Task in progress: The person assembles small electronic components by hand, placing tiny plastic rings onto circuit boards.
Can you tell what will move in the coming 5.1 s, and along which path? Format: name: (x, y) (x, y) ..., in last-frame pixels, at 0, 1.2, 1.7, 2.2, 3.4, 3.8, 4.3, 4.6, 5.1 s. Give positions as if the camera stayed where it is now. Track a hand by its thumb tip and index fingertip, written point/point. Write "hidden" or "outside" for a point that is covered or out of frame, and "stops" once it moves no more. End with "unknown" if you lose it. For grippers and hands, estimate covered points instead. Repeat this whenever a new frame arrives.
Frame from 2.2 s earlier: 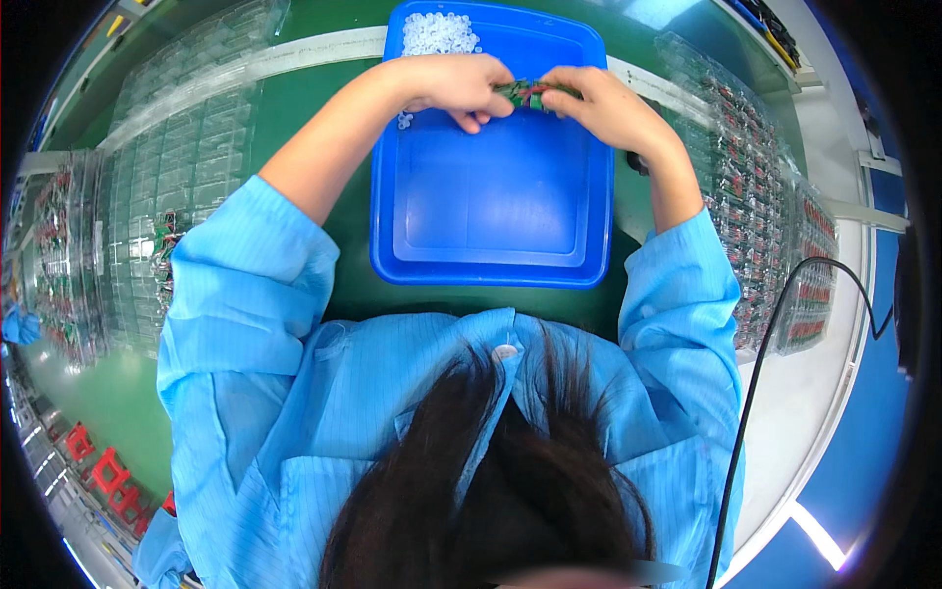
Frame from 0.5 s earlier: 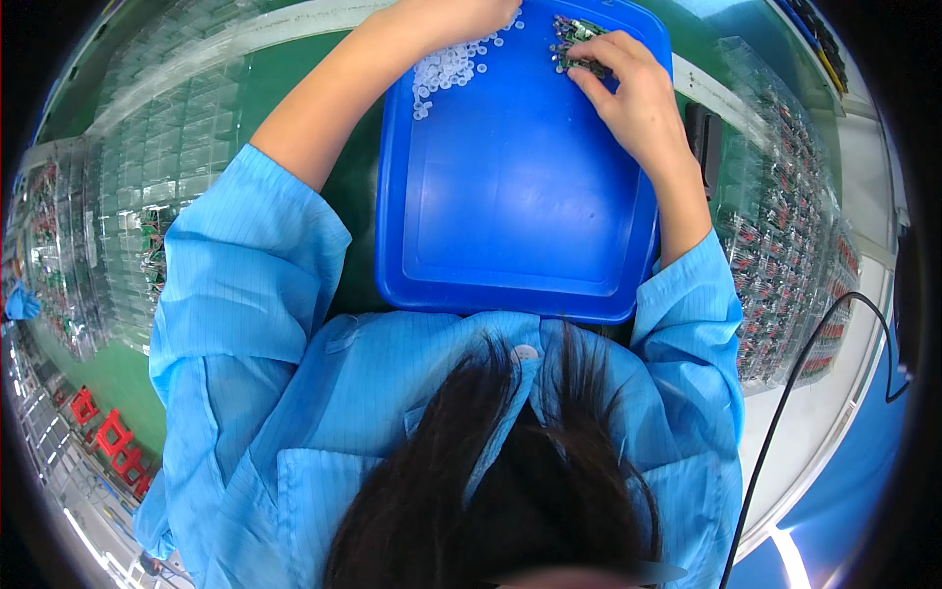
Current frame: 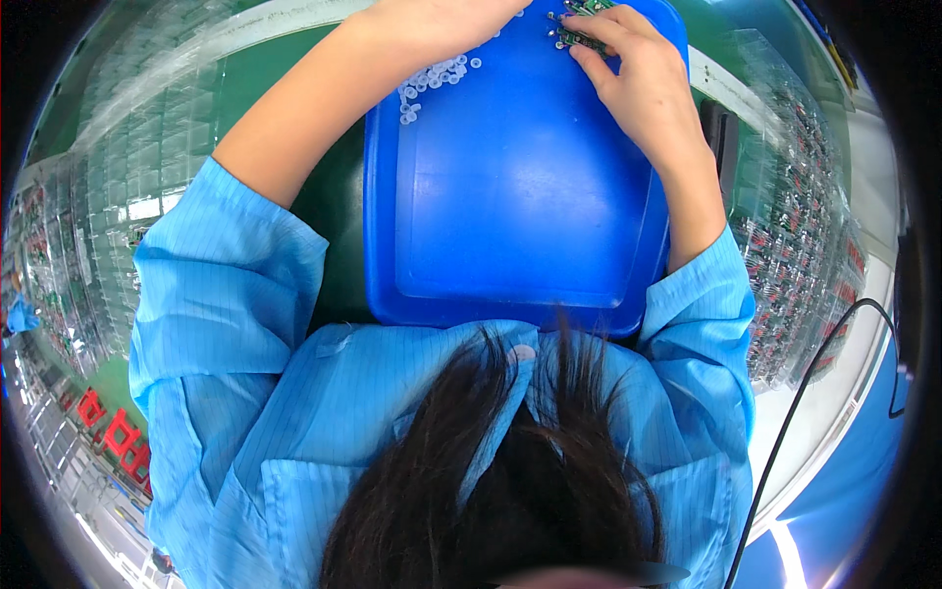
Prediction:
small wired circuit board: hidden (573, 14) (589, 30) (631, 34) (610, 39) (618, 31) (569, 101) (546, 135) (565, 144)
tiny translucent plastic ring: hidden hidden hidden hidden (562, 14) (566, 10) (540, 95) (527, 135) (529, 138)
left hand: (500, 9)/(498, 2) (535, 22)/(528, 14) (534, 36)/(535, 51) (540, 29)/(557, 18) (542, 29)/(548, 13) (549, 44)/(570, 22) (531, 125)/(529, 115) (511, 126)/(506, 107) (525, 8)/(517, 1)
right hand: (579, 50)/(573, 24) (573, 25)/(576, 29) (559, 39)/(556, 34) (591, 23)/(594, 27) (585, 35)/(599, 27) (581, 18)/(593, 2) (562, 130)/(570, 121) (557, 134)/(561, 119) (579, 37)/(580, 27)

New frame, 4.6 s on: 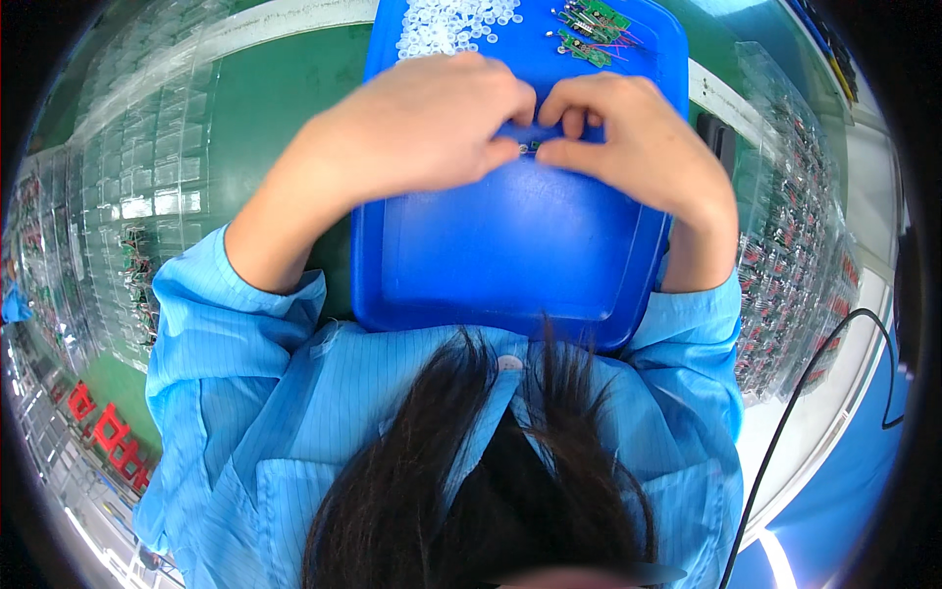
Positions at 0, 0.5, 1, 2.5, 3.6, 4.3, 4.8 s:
small wired circuit board: (542, 147) (561, 157) stops
small wired circuit board: hidden hidden (582, 36) (623, 62) (600, 59) (574, 138) (574, 138)
tiny translucent plastic ring: hidden hidden hidden (577, 25) (562, 39) (538, 132) (538, 132)
left hand: (506, 137)/(502, 118) (527, 17)/(519, 10) (553, 37)/(553, 33) (557, 26)/(569, 16) (553, 50)/(562, 49) outside outside
right hand: (553, 147)/(557, 131) (580, 48)/(581, 38) (581, 52)/(575, 43) (594, 43)/(603, 45) (582, 49)/(579, 38) (591, 44)/(591, 28) (585, 60)/(585, 40)

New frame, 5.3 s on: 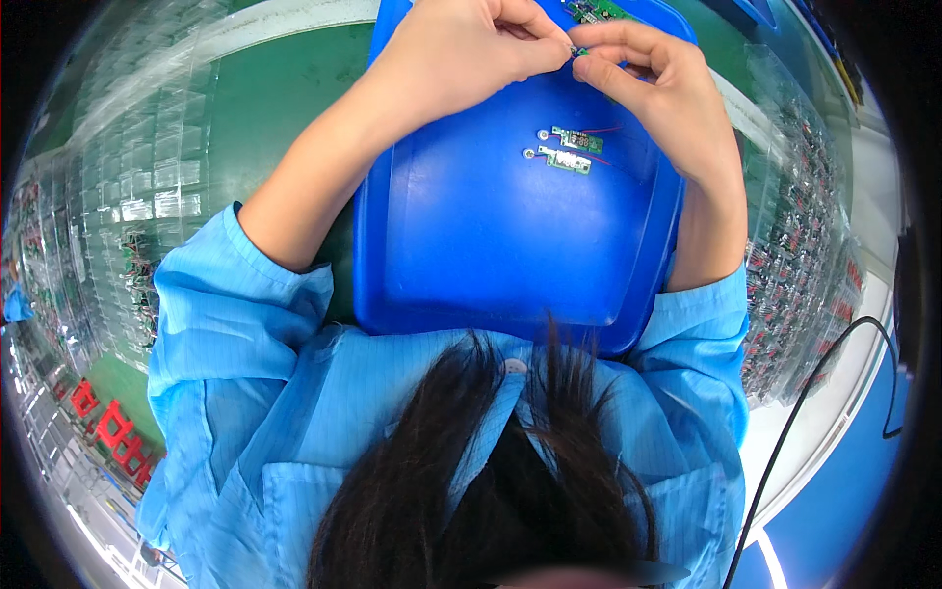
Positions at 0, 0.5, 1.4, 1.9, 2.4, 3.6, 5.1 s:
small wired circuit board: (589, 54) (616, 76) (621, 58) (625, 63) (624, 59) (622, 48) (574, 139)
tiny translucent plastic ring: hidden hidden (575, 37) (580, 36) (592, 43) (596, 34) hidden
left hand: (560, 57)/(560, 64) (578, 63)/(591, 44) (552, 43)/(570, 35) (560, 52)/(569, 34) (567, 52)/(579, 40) (570, 48)/(584, 35) (532, 124)/(536, 112)
right hand: (580, 67)/(576, 56) (588, 45)/(592, 43) (598, 57)/(606, 63) (609, 60)/(617, 63) (607, 55)/(616, 49) (610, 45)/(618, 40) (580, 133)/(589, 118)

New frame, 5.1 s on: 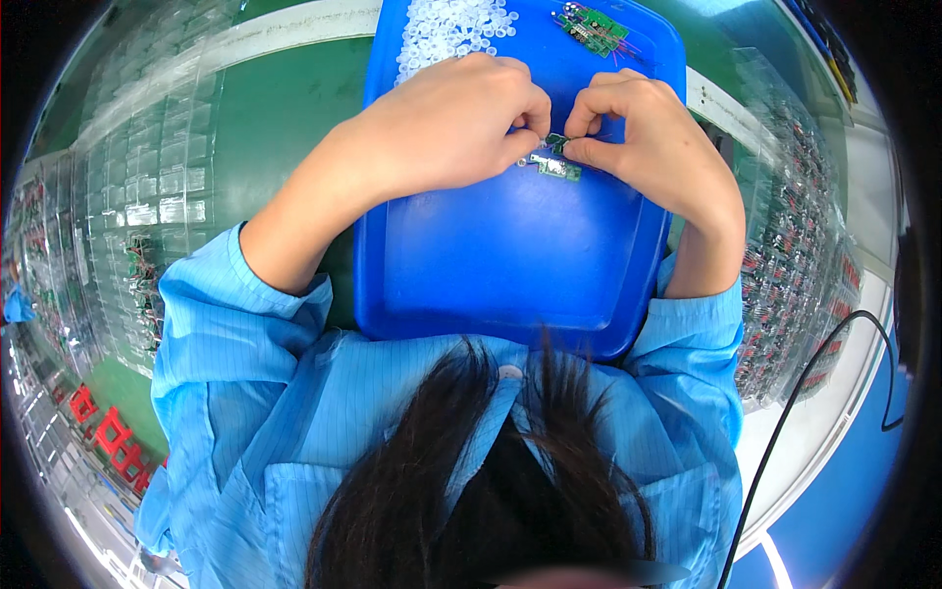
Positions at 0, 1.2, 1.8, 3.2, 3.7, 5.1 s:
small wired circuit board: hidden (594, 77) (601, 60) (619, 66) (618, 62) (577, 130)
tiny translucent plastic ring: hidden hidden hidden (574, 30) (575, 31) (544, 118)
left hand: (525, 133)/(529, 122) (559, 52)/(557, 47) (561, 57)/(572, 57) (553, 41)/(566, 39) (564, 42)/(565, 28) (490, 61)/(491, 53)
right hand: (572, 141)/(581, 126) (586, 58)/(569, 52) (577, 64)/(581, 61) (590, 48)/(601, 48) (591, 53)/(601, 46) (589, 32)/(587, 17)

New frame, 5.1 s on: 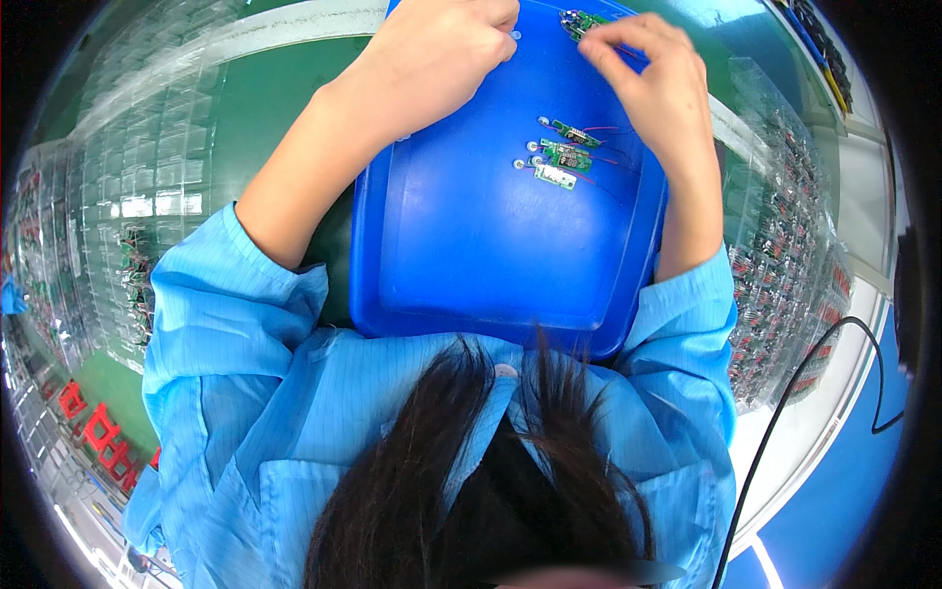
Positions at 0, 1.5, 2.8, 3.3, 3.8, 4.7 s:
small wired circuit board: hidden (585, 34) (587, 60) (593, 63) (637, 54) (632, 65)
tiny translucent plastic ring: hidden hidden hidden hidden (554, 29) (574, 34)
left hand: (490, 63)/(491, 55) (532, 42)/(536, 52) (544, 25)/(553, 28) (543, 38)/(544, 46) (544, 41)/(560, 31) (558, 52)/(580, 32)
right hand: (589, 37)/(587, 23) (602, 25)/(597, 9) (578, 35)/(556, 29) (574, 43)/(563, 39) (601, 45)/(608, 46) (590, 45)/(596, 49)

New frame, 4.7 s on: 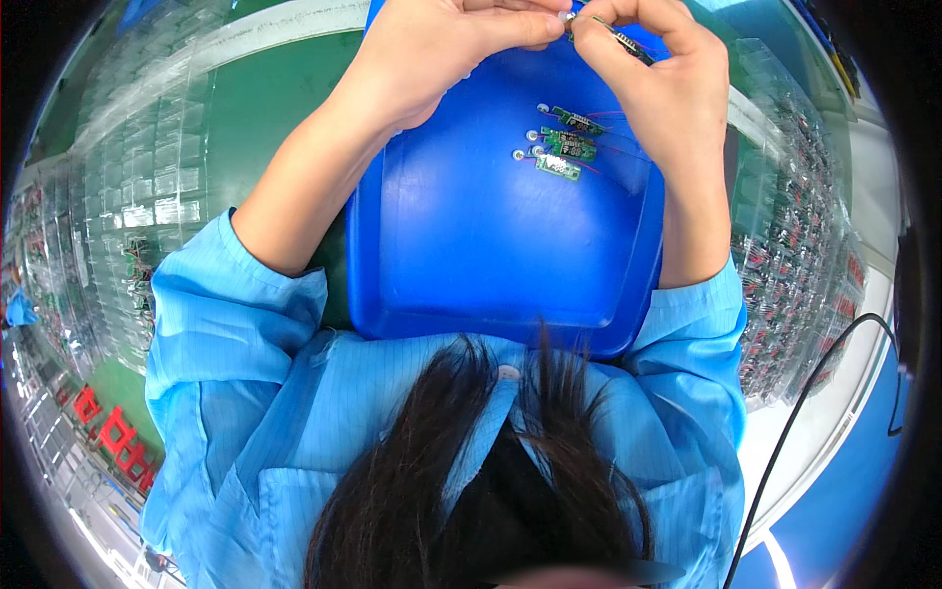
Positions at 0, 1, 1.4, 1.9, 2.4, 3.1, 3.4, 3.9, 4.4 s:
small wired circuit board: (630, 46) (616, 39) (597, 38) (583, 99) (586, 108) stops
small wired circuit board: hidden hidden hidden hidden (590, 25) (575, 54) (574, 46) (621, 54) (625, 51)
tiny translucent plastic ring: (567, 16) (565, 17) (561, 25) (559, 67) (557, 106) stops
left hand: (552, 37)/(574, 15) (553, 32)/(558, 22) (548, 39)/(555, 11) (467, 83)/(461, 80) (527, 50)/(534, 35) (564, 41)/(567, 37) (527, 44)/(527, 46) (552, 40)/(564, 33) (536, 34)/(545, 20)
right hand: (587, 29)/(594, 33) (581, 27)/(593, 10) (570, 36)/(580, 27) (576, 88)/(580, 81) (586, 27)/(586, 14) (562, 51)/(549, 30) (576, 49)/(562, 44) (583, 37)/(591, 31) (577, 39)/(577, 40)

